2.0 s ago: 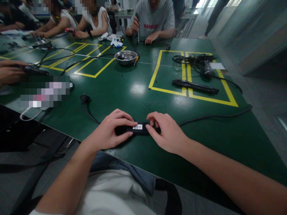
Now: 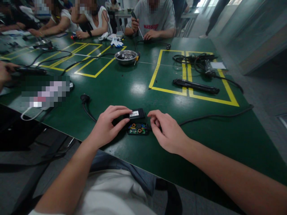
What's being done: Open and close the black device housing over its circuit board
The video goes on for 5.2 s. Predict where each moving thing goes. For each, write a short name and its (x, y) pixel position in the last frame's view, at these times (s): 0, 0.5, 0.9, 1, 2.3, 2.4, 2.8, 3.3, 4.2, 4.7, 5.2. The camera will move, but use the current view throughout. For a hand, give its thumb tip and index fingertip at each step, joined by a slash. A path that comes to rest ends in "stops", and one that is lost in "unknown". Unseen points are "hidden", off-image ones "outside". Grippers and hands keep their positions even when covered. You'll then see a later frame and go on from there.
black housing cover with white label: (134, 114) (138, 128) (137, 125) (135, 119) (135, 117) (134, 116) (136, 119) (136, 119) (135, 116) stops
left hand: (129, 119)/(133, 114) (132, 131)/(137, 127) (131, 129)/(133, 122) (130, 125)/(130, 119) (125, 119)/(135, 114) (128, 119)/(134, 114) (129, 122)/(134, 118) (130, 124)/(130, 121) (126, 121)/(125, 127) (127, 123)/(126, 126) (128, 120)/(137, 116)
right hand: (152, 124)/(147, 120) (153, 125)/(146, 121) (152, 125)/(147, 122) (152, 125)/(147, 123) (149, 126)/(147, 126) (150, 126)/(147, 124) (152, 124)/(147, 119) (152, 124)/(147, 120) (150, 124)/(147, 126) stops

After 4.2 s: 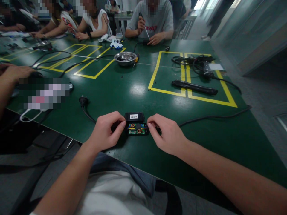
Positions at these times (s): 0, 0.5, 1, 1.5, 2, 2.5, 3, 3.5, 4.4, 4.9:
black housing cover with white label: (134, 117) (134, 117) (134, 116) (132, 114) (136, 127) (134, 117) (134, 117) (134, 117) (133, 116) (137, 128)
left hand: (126, 122)/(124, 128) (126, 124)/(126, 128) (127, 121)/(136, 117) (129, 121)/(132, 116) (133, 130)/(136, 125) (128, 121)/(128, 126) (128, 120)/(124, 126) (129, 121)/(125, 125) (129, 122)/(133, 116) (133, 132)/(137, 127)
right hand: (149, 125)/(146, 128) (148, 126)/(147, 128) (149, 126)/(147, 128) (151, 123)/(146, 120) (151, 123)/(146, 121) (147, 128)/(146, 129) (149, 124)/(146, 128) (149, 125)/(146, 128) (152, 122)/(146, 122) (152, 123)/(147, 121)

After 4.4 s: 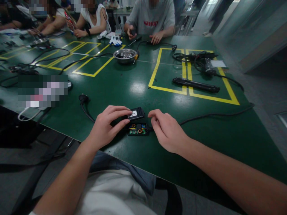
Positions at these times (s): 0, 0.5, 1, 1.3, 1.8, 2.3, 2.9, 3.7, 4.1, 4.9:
black housing cover with white label: (133, 114) (137, 127) (134, 116) (134, 116) (134, 116) (134, 116) (134, 116) (139, 129) (139, 130) (136, 116)
left hand: (129, 120)/(133, 114) (133, 130)/(137, 126) (128, 119)/(128, 122) (131, 123)/(125, 130) (133, 123)/(126, 129) (132, 123)/(127, 129) (130, 121)/(134, 119) (136, 135)/(141, 128) (137, 136)/(142, 130) (130, 122)/(128, 126)
right hand: (152, 121)/(147, 120) (153, 121)/(147, 120) (148, 126)/(147, 129) (147, 126)/(147, 128) (146, 123)/(147, 128) (149, 121)/(147, 123) (149, 122)/(147, 123) (153, 120)/(145, 119) (152, 120)/(145, 120) (146, 125)/(147, 129)

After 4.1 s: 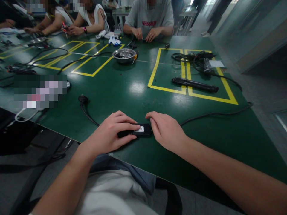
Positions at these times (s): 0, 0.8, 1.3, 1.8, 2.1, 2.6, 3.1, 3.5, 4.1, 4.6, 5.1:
black housing cover with white label: (139, 130) (135, 116) (135, 116) (135, 116) (132, 115) (139, 129) (135, 117) (135, 116) (135, 116) (135, 116) (130, 113)
left hand: (136, 136)/(141, 130) (130, 122)/(128, 126) (133, 123)/(126, 130) (131, 122)/(129, 123) (132, 119)/(134, 114) (136, 134)/(142, 130) (130, 120)/(132, 118) (134, 124)/(129, 129) (134, 122)/(127, 128) (133, 123)/(130, 124) (129, 118)/(133, 112)
right hand: (152, 120)/(144, 120) (146, 125)/(147, 129) (146, 123)/(148, 129) (147, 122)/(147, 125) (149, 121)/(146, 123) (153, 118)/(147, 118) (149, 123)/(148, 127) (147, 125)/(147, 128) (148, 122)/(147, 126) (149, 123)/(146, 126) (151, 120)/(146, 118)

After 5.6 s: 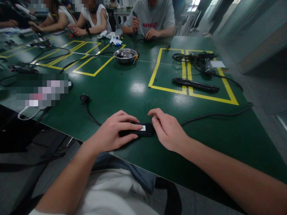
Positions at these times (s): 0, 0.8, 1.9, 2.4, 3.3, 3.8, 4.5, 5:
black housing cover with white label: (140, 129) (136, 116) (137, 117) (136, 121) (135, 118) stops
left hand: (137, 134)/(143, 130) (131, 120)/(134, 119) (132, 120)/(136, 118) (133, 125)/(137, 119) (132, 124)/(133, 120) (133, 122)/(126, 130) (130, 119)/(132, 120) (131, 123)/(136, 115)
right hand: (152, 118)/(147, 117) (149, 125)/(149, 128) (148, 122)/(146, 125) (153, 118)/(147, 117) (151, 120)/(148, 122) (145, 126)/(147, 129) (148, 125)/(147, 127) (155, 122)/(150, 121)

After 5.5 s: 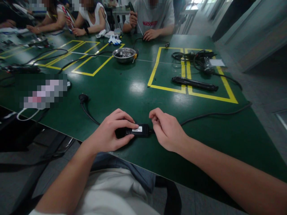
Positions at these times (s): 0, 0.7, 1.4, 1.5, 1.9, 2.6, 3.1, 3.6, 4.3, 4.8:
black housing cover with white label: (137, 130) (136, 117) (136, 117) (136, 117) (136, 117) (137, 130) (135, 116) (136, 118) (136, 117) (133, 113)
left hand: (134, 133)/(139, 130) (131, 121)/(132, 118) (131, 124)/(128, 129) (131, 124)/(127, 130) (129, 123)/(128, 126) (131, 129)/(139, 125) (131, 122)/(133, 118) (130, 121)/(129, 125) (132, 120)/(126, 127) (130, 117)/(132, 109)
right hand: (154, 122)/(149, 120) (150, 124)/(149, 127) (148, 126)/(147, 129) (147, 126)/(147, 128) (148, 123)/(145, 125) (154, 119)/(148, 116) (152, 121)/(149, 121) (146, 126)/(146, 129) (147, 124)/(147, 127) (152, 122)/(148, 121)

